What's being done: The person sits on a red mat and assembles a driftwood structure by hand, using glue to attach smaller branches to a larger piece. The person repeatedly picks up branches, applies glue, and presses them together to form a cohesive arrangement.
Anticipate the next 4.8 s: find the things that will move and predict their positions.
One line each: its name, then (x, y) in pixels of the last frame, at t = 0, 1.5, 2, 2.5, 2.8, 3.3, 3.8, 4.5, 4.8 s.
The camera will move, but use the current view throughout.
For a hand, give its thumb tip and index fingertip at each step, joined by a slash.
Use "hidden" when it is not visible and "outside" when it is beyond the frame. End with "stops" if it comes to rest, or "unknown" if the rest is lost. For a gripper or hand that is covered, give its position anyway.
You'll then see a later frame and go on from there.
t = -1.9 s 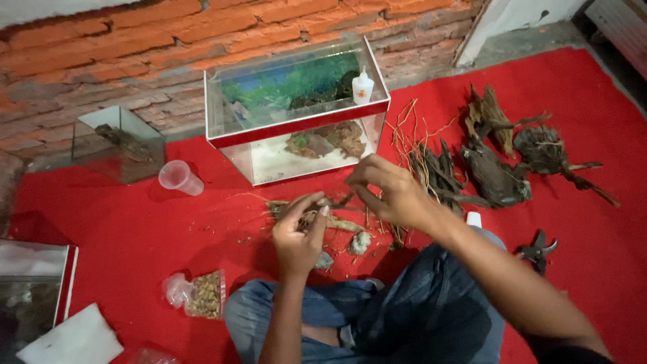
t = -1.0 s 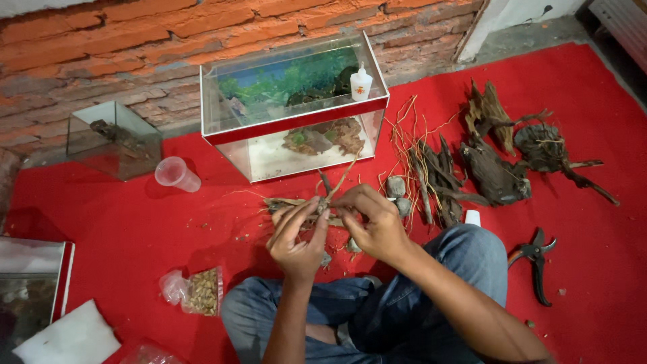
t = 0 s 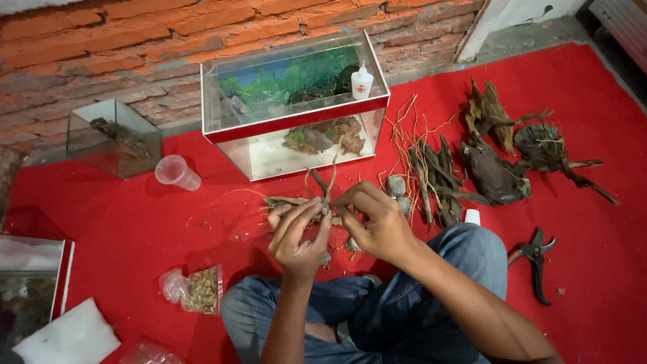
white glue bottle: (361, 84) (361, 84) (361, 84) (361, 84) (361, 84) (361, 84) (364, 77) (344, 172) (339, 174)
left hand: (330, 210)/(324, 208) (329, 211)/(324, 214) (328, 213)/(323, 213) (324, 209)/(317, 210) (318, 208)/(312, 207) (320, 204)/(315, 200) (313, 202)/(306, 193) (308, 196)/(306, 184) (307, 197)/(305, 183)
right hand: (338, 207)/(333, 206) (334, 208)/(331, 210) (336, 207)/(333, 208) (346, 205)/(341, 203) (366, 170)/(361, 171) (364, 101)/(382, 78) (355, 85)/(365, 73) (348, 171)/(341, 163) (343, 175)/(338, 166)

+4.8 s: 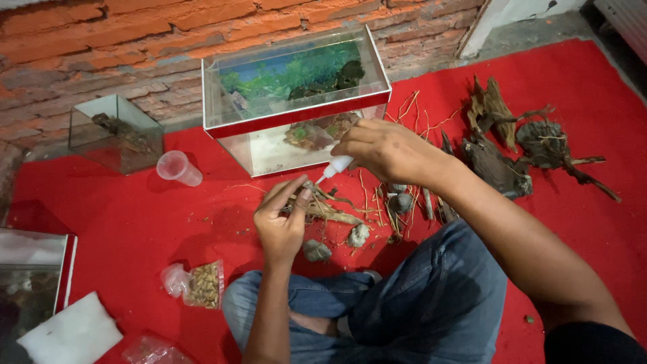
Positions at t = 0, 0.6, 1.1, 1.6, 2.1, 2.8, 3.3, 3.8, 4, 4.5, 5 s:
forked driftwood branch with thin twigs: (315, 191) (315, 190) (316, 190) (317, 189) (316, 186) (321, 190) (321, 191) (320, 192) (321, 191) (308, 188) (295, 187)
white glue bottle: (340, 164) (338, 164) (338, 165) (345, 160) (358, 125) (366, 76) stops
left hand: (307, 190)/(306, 176) (308, 190)/(306, 178) (307, 190)/(305, 176) (308, 190)/(305, 178) (310, 192)/(305, 181) (311, 195)/(315, 186) (309, 196)/(309, 187) (309, 196)/(309, 187) (309, 196)/(310, 186) (289, 195)/(282, 184) (276, 196)/(270, 189)
right hand: (344, 168)/(339, 159) (344, 169)/(342, 161) (344, 170)/(343, 160) (347, 167)/(340, 157) (360, 139)/(359, 119) (363, 85)/(368, 71) (360, 90)/(365, 72) (358, 90)/(366, 72) (359, 90)/(366, 71) (376, 87)/(391, 52) (365, 185)/(366, 189)

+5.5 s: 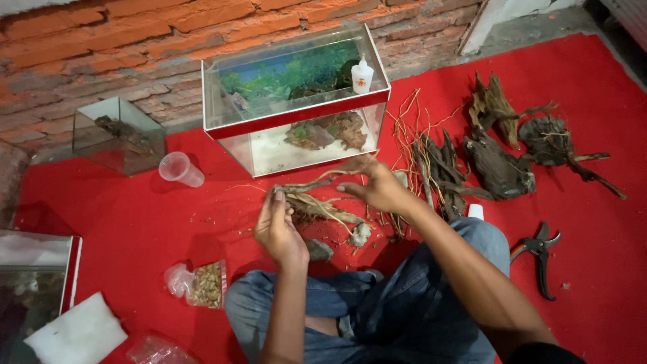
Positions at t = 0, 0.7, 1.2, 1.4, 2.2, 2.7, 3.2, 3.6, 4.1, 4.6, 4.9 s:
forked driftwood branch with thin twigs: (298, 188) (303, 193) (310, 198) (315, 194) (312, 190) (286, 190) (293, 203) (300, 199) (316, 192) stops
thin tan twig: (364, 193) (364, 193) (364, 193) (364, 193) (364, 193) (364, 193) (368, 177) (342, 176) (350, 158) (322, 159) (319, 160)
left hand: (281, 196)/(274, 188) (286, 197)/(282, 190) (296, 205)/(295, 199) (308, 203)/(309, 200) (311, 208)/(313, 205) (285, 217)/(290, 216) (291, 231)/(289, 226) (300, 226)/(298, 214) (319, 214)/(316, 210) (318, 207)/(317, 202) (319, 206)/(316, 200)
right hand: (340, 188)/(338, 176) (344, 193)/(342, 190) (349, 194)/(345, 197) (348, 178)/(346, 181) (319, 153)/(320, 161) (366, 184)/(369, 184) (359, 207)/(365, 209) (349, 211)/(348, 211) (343, 204)/(343, 202) (330, 202)/(334, 208) (324, 204)/(334, 215)

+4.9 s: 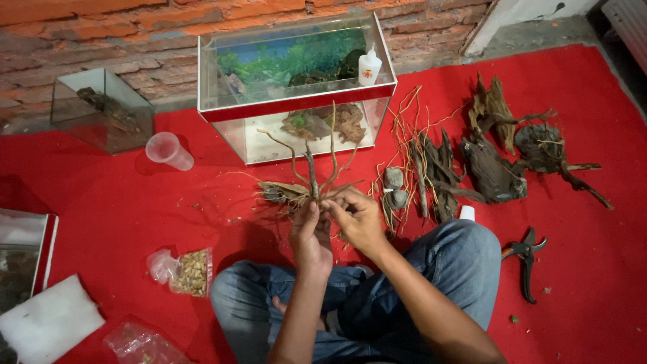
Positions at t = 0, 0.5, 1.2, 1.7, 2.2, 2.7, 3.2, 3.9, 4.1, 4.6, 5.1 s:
thin tan twig: (349, 164) (344, 162) (361, 178) (356, 171) (347, 168) (343, 167) (329, 162) (326, 162) (324, 162) (348, 166) (350, 167)
left hand: (316, 202)/(314, 195) (318, 203)/(315, 194) (321, 204)/(312, 197) (321, 204)/(312, 198) (314, 202)/(310, 197) (313, 211)/(313, 208) (320, 210)/(320, 204) stops
right hand: (323, 201)/(332, 212) (324, 202)/(327, 207) (328, 204)/(331, 210) (328, 202)/(328, 204) (329, 201)/(328, 200) (330, 199)/(331, 195) (330, 202)/(327, 197) (326, 205)/(325, 197) (328, 206)/(326, 197) (332, 200)/(330, 193) (333, 202)/(332, 195)

